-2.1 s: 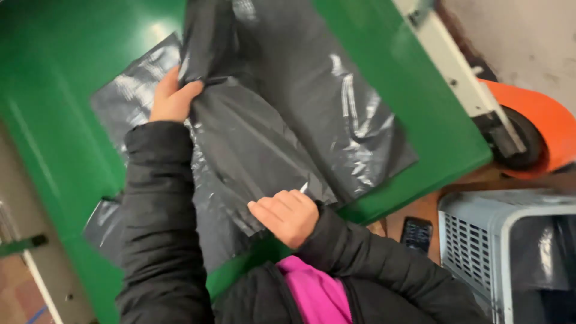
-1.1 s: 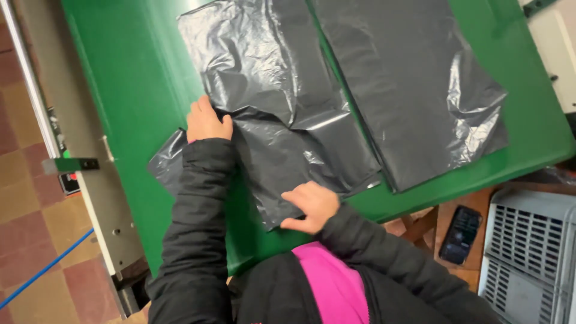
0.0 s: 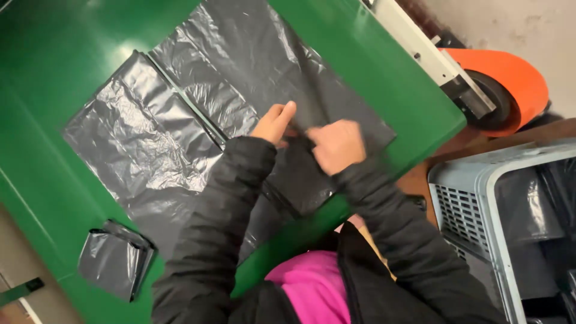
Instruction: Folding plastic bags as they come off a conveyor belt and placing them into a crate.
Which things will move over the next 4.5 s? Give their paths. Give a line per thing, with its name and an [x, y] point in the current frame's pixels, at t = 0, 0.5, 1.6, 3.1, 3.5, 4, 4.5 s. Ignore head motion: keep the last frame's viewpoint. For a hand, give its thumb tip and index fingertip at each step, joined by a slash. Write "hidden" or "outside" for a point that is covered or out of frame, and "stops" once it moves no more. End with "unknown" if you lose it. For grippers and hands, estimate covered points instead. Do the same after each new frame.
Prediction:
black plastic bag: [265, 86] [261, 100] [262, 93] [174, 152] [205, 160] [192, 161] [185, 179]
left hand: [292, 107]/[285, 105] [270, 153]/[264, 146] [296, 142]/[297, 154] [135, 164]/[132, 147] [158, 186]/[154, 173] [132, 197]/[117, 186] [189, 271]/[181, 256]
right hand: [316, 145]/[312, 137] [370, 144]/[382, 130] [307, 157]/[312, 154] [211, 256]/[183, 246] [222, 262]/[194, 257] [223, 264]/[209, 249] [223, 257]/[216, 252]

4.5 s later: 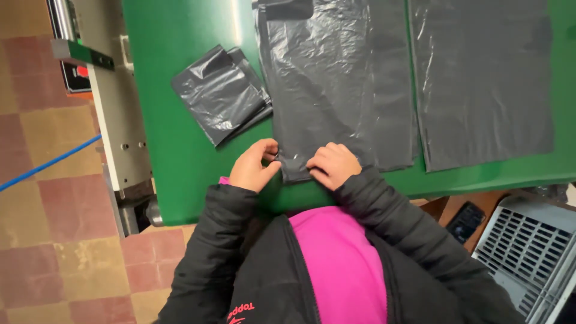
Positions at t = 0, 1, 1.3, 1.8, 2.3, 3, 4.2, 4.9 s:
black plastic bag: [337, 76] [331, 27] [331, 27] [331, 27] [331, 27] hidden hidden hidden
black plastic bag: [486, 76] [486, 76] [476, 43] [472, 31] [442, 45] [378, 39] hidden hidden
black plastic bag: hidden hidden hidden hidden hidden [513, 61] [334, 115] [317, 112]
left hand: [278, 165]/[277, 146] [393, 168]/[404, 147] [472, 139]/[475, 119] [453, 90]/[445, 96] [420, 82]/[411, 97] [477, 149]/[476, 118] [278, 187]/[284, 175] [281, 191]/[280, 190]
right hand: [312, 174]/[310, 165] [521, 159]/[556, 156] [530, 141]/[536, 144] [496, 159]/[509, 157] [491, 147]/[508, 143] [504, 165]/[528, 144] [327, 185]/[326, 183] [304, 191]/[309, 179]

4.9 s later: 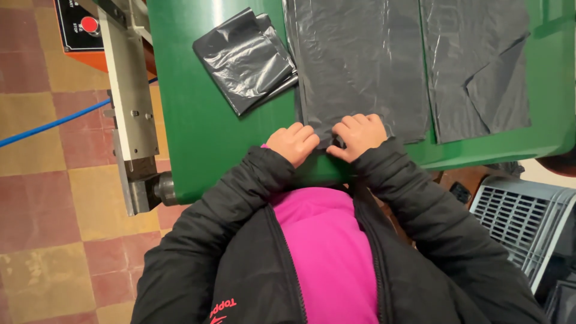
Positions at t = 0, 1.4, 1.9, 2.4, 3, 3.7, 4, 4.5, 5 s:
black plastic bag: [356, 59] hidden hidden [511, 11] [376, 40] [408, 30] outside stops
black plastic bag: [477, 67] [477, 67] [477, 67] [477, 67] [477, 67] [477, 67] [492, 35] [487, 31] outside
left hand: [310, 146]/[310, 143] [309, 148]/[313, 144] [309, 147]/[313, 143] [313, 150]/[309, 139] [305, 24]/[307, 41] [363, 28]/outside [446, 83]/[465, 55] [478, 54]/[479, 39] [525, 7]/outside

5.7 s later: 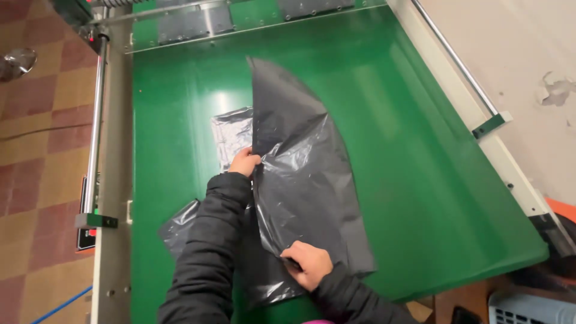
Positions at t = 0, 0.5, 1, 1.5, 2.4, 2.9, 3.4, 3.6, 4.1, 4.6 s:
black plastic bag: [301, 171] [292, 182] [304, 185] [297, 192] [302, 183] [293, 149] [289, 152] [303, 154] [309, 159] [299, 152]
left hand: [258, 158]/[259, 152] [241, 171]/[235, 164] [243, 178]/[236, 165] [324, 296]/[321, 254] [293, 264]/[299, 251] [251, 152]/[248, 153] [245, 150]/[245, 157] [258, 169]/[254, 165] [260, 161]/[253, 164] [319, 202]/[312, 186]
right hand: [288, 264]/[284, 255] [286, 285]/[272, 271] [319, 293]/[316, 268] [355, 241]/[370, 228] [418, 223]/[404, 230] [340, 135]/[328, 141] [350, 191]/[352, 186] [366, 189]/[369, 181] [373, 194]/[372, 181] [322, 210]/[323, 185]

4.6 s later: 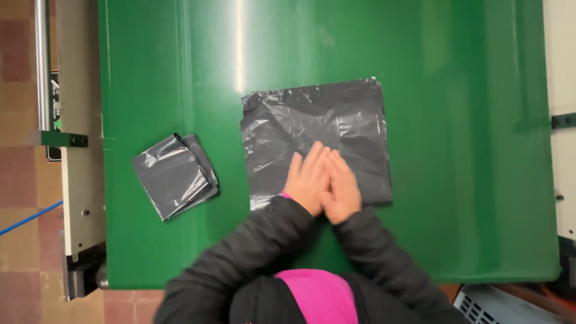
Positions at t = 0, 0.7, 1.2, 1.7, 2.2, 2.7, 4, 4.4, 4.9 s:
black plastic bag: [315, 140] [310, 141] [319, 174] [324, 180] [319, 180] [335, 189] [345, 203] [343, 217] [217, 159]
small folded black bag bundle: [176, 176] [176, 176] [176, 176] [176, 176] [176, 176] [176, 176] [182, 174] [201, 178] [189, 200]
left hand: [324, 177]/[322, 157] [327, 164]/[324, 153] [239, 144]/[282, 142] [315, 198]/[299, 166] [299, 220]/[293, 183] [300, 233]/[300, 228] [175, 154]/[171, 143] [179, 164]/[176, 156] [166, 161]/[163, 153]
right hand: [325, 188]/[336, 159] [344, 109]/[344, 77] [362, 181]/[358, 177] [367, 193]/[361, 189] [322, 184]/[335, 151] [314, 237]/[306, 217] [362, 205]/[368, 192] [359, 218]/[363, 205] [241, 164]/[246, 156]

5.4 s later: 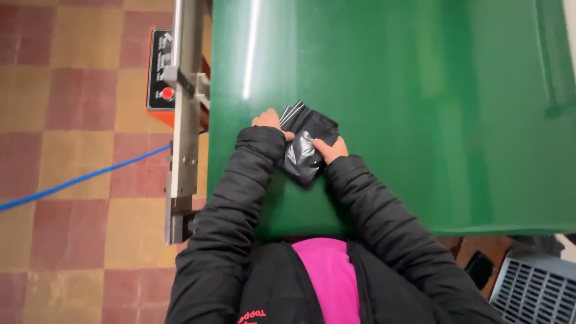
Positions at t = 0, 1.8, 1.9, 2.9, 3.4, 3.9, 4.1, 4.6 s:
black plastic bag: [308, 142] outside outside outside hidden hidden hidden hidden
small folded black bag bundle: [299, 144] outside outside outside hidden hidden hidden hidden
right hand: [317, 141]/[318, 132] outside outside outside unknown

